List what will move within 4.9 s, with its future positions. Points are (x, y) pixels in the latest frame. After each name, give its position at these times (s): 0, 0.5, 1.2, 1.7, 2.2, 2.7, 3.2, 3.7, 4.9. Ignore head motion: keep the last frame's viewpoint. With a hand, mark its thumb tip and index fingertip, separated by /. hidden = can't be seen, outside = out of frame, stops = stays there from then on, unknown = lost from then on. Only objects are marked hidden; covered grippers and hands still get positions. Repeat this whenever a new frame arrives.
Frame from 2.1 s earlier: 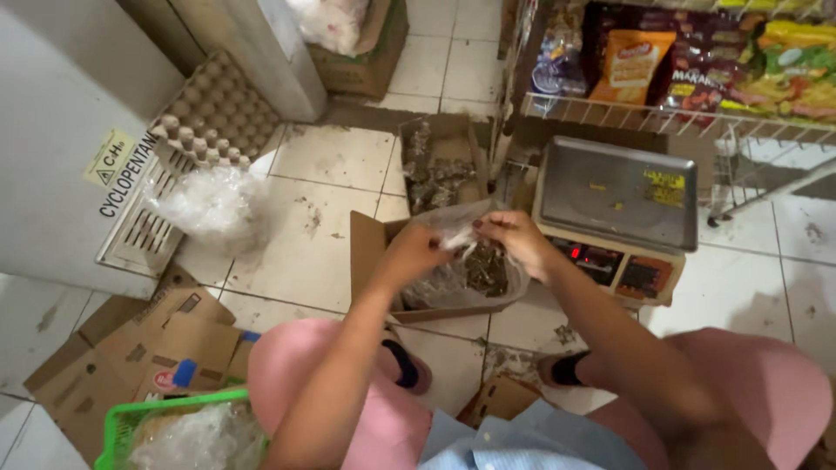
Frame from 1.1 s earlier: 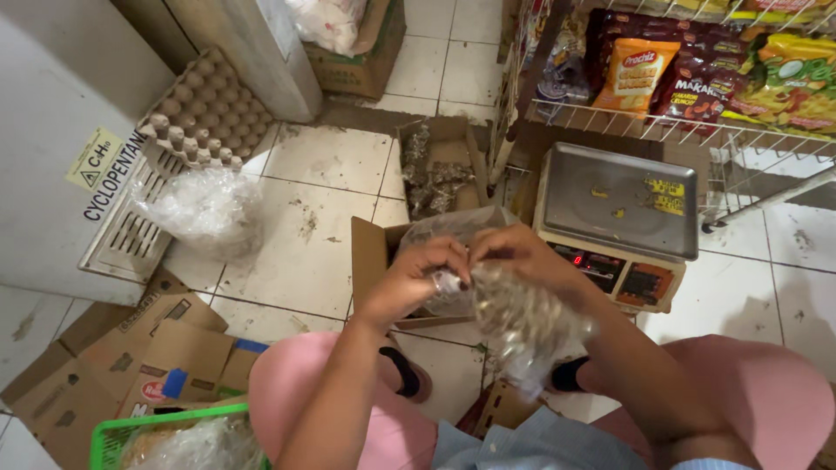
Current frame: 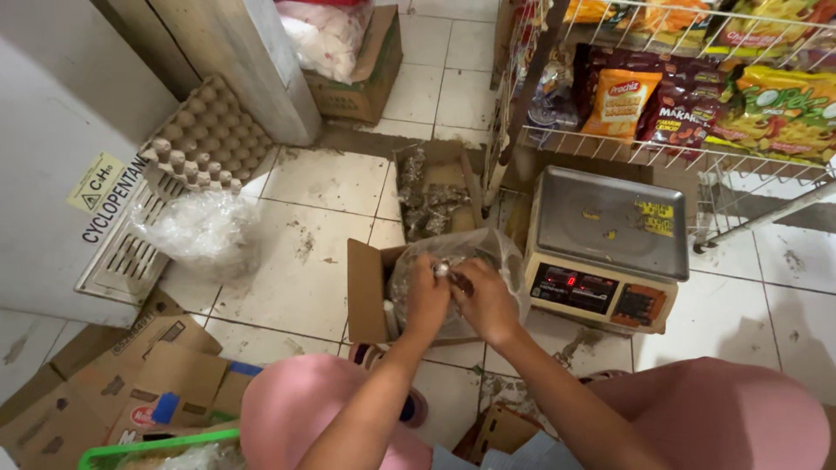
small filled bag of dried fish: (453, 285) (459, 295) (459, 295) (463, 291) (465, 297) (461, 299) (456, 296) (452, 293) (478, 298)
left hand: (441, 270)/(437, 264) (452, 270)/(450, 264) (457, 276)/(455, 279) (454, 278)/(454, 279) (457, 278)/(457, 270) (453, 280)/(458, 271) (448, 267)/(451, 267) (452, 270)/(453, 272) (482, 300)/(471, 287)
right hand: (454, 288)/(454, 273) (465, 282)/(463, 272) (470, 282)/(469, 280) (472, 286)/(468, 278) (466, 273)/(472, 267) (472, 281)/(475, 278) (472, 286)/(459, 273) (453, 282)/(455, 270) (495, 272)/(501, 274)

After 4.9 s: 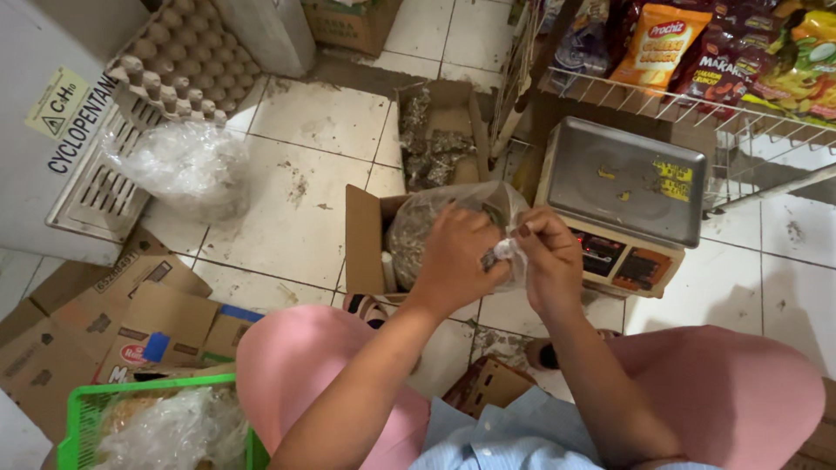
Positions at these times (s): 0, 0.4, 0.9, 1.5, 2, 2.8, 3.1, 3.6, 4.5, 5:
small filled bag of dried fish: (494, 257) (491, 256) (463, 240) (444, 238) (465, 242) (465, 242) (465, 242) (465, 242) hidden hidden
white pack of plastic bags: (388, 270) (388, 270) hidden hidden hidden (427, 241) (450, 236) (392, 230) (385, 241) (385, 241)
small clear plastic bag: hidden hidden hidden hidden hidden hidden hidden (509, 230) (473, 264) (479, 260)
left hand: (505, 262)/(494, 247) (495, 261)/(484, 252) (452, 219)/(450, 216) (427, 206)/(411, 202) (384, 200)/(384, 194) (440, 241)/(431, 227) (447, 250)/(443, 243) (393, 243)/(384, 242) (460, 237)/(459, 234) (434, 210)/(438, 215)
right hand: (520, 232)/(526, 236) (538, 234)/(542, 234) (460, 269)/(462, 235) (464, 238)/(462, 238) (398, 260)/(397, 254) (444, 229)/(442, 232) (477, 209)/(476, 208) (530, 213)/(539, 207) (484, 238)/(484, 252) (499, 270)/(492, 262)

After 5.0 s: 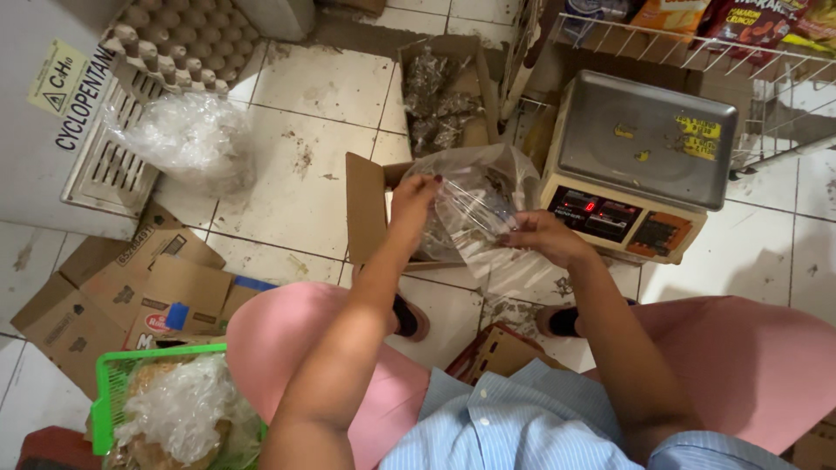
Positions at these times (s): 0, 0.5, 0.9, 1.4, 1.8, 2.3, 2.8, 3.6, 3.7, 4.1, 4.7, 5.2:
small filled bag of dried fish: (471, 216) (471, 216) (471, 216) (471, 216) (471, 216) (471, 216) (471, 216) (471, 216) (471, 216) (471, 216) (439, 245) hidden
small clear plastic bag: (486, 232) (485, 226) (482, 229) (459, 200) (464, 197) (488, 220) (497, 226) (484, 220) (484, 218) (458, 185) (411, 161) (429, 174)
left hand: (437, 181)/(441, 185) (443, 192)/(444, 192) (445, 194)/(445, 199) (394, 166)/(397, 168) (395, 168)/(397, 178) (490, 217)/(486, 205) (485, 217)/(484, 209) (457, 204)/(458, 202) (468, 213)/(467, 213) (454, 205)/(444, 187) (400, 170)/(392, 162) (423, 179)/(414, 170)
right hand: (507, 241)/(501, 233) (507, 241)/(503, 237) (507, 238)/(502, 234) (522, 221)/(519, 216) (532, 195)/(530, 197) (502, 212)/(505, 213) (512, 219)/(516, 209) (518, 227)/(512, 216) (499, 227)/(506, 221) (469, 175)/(476, 168) (440, 238)/(446, 235) (443, 227)/(442, 220)

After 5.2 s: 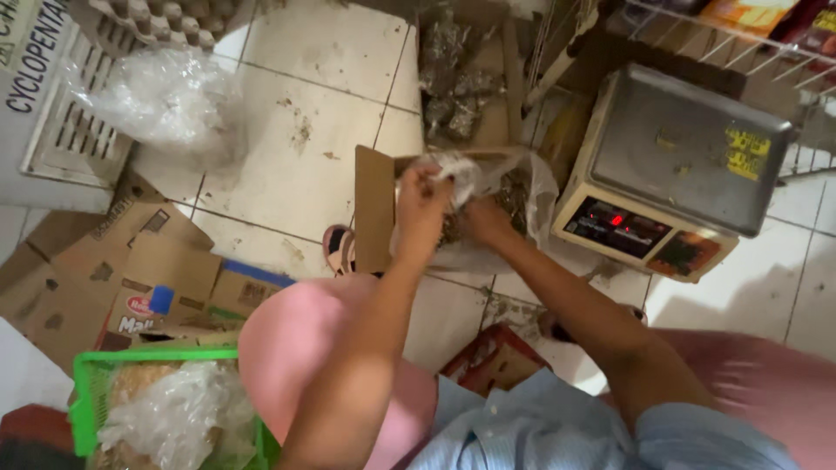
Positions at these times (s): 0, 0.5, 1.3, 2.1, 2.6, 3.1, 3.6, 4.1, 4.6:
small clear plastic bag: (456, 176) (420, 209) (504, 202) (477, 217) (483, 217) (488, 216) (492, 210) (492, 212) (503, 212)
left hand: (448, 183)/(438, 171) (450, 242)/(446, 228) (501, 204)/(490, 195) (468, 222)/(463, 218) (469, 201)/(463, 196) (481, 198)/(486, 200) (485, 196)/(488, 197) (487, 198)/(490, 198) (493, 208)/(496, 197)
right hand: (458, 222)/(456, 214) (439, 238)/(443, 229) (498, 212)/(506, 192) (518, 216)/(516, 200) (510, 220)/(500, 205) (501, 224)/(491, 210) (499, 215)/(496, 197) (502, 214)/(493, 196) (509, 198)/(500, 194)

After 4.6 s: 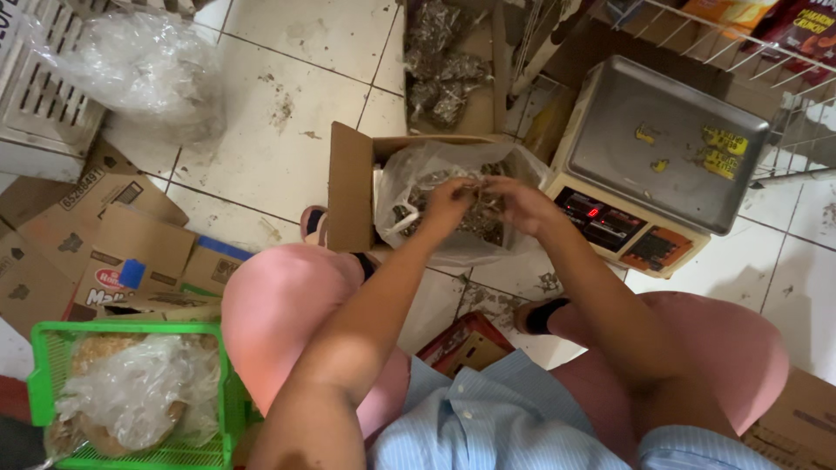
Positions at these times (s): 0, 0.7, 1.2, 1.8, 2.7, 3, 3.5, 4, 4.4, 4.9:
small clear plastic bag: (479, 200) (477, 194) (477, 194) (485, 191) (473, 198) (470, 195) (470, 198) (476, 200) (469, 189) (454, 185)
left hand: (470, 195)/(474, 185) (470, 190)/(477, 181) (466, 190)/(467, 176) (476, 207)/(475, 190) (462, 187)/(461, 179) (461, 187)/(463, 182) (462, 186)/(464, 179) (461, 183)/(463, 180) (453, 176)/(446, 175) (440, 168)/(435, 168)
right hand: (486, 186)/(478, 181) (481, 193)/(485, 168) (487, 193)/(490, 191) (501, 181)/(501, 179) (487, 194)/(468, 181) (478, 200)/(469, 187) (481, 210)/(474, 181) (487, 189)/(489, 181) (487, 185)/(485, 172) (463, 238)/(455, 194)

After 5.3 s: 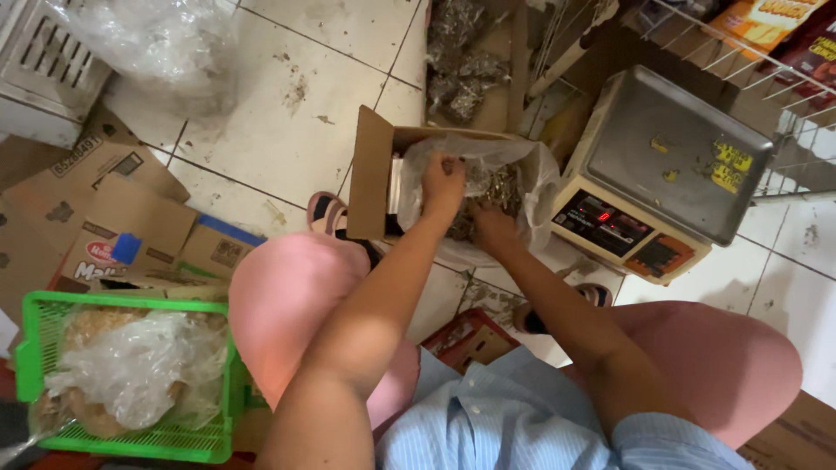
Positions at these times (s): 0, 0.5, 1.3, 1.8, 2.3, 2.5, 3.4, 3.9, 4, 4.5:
small clear plastic bag: (475, 175) (473, 170) (490, 196) (500, 195) (492, 191) stops
left hand: (459, 163)/(453, 161) (461, 159)/(454, 159) (482, 175)/(487, 168) (487, 192)/(493, 177) (478, 182)/(483, 172) (479, 180)/(488, 177) (477, 177)/(478, 175) stops
right hand: (474, 228)/(469, 199) (509, 203)/(505, 177) (494, 205)/(488, 189) (507, 174)/(498, 175) (503, 187)/(494, 173) (498, 193)/(497, 175) (495, 193)/(490, 184) (494, 190)/(495, 186) (489, 191)/(488, 182) (498, 194)/(494, 168)

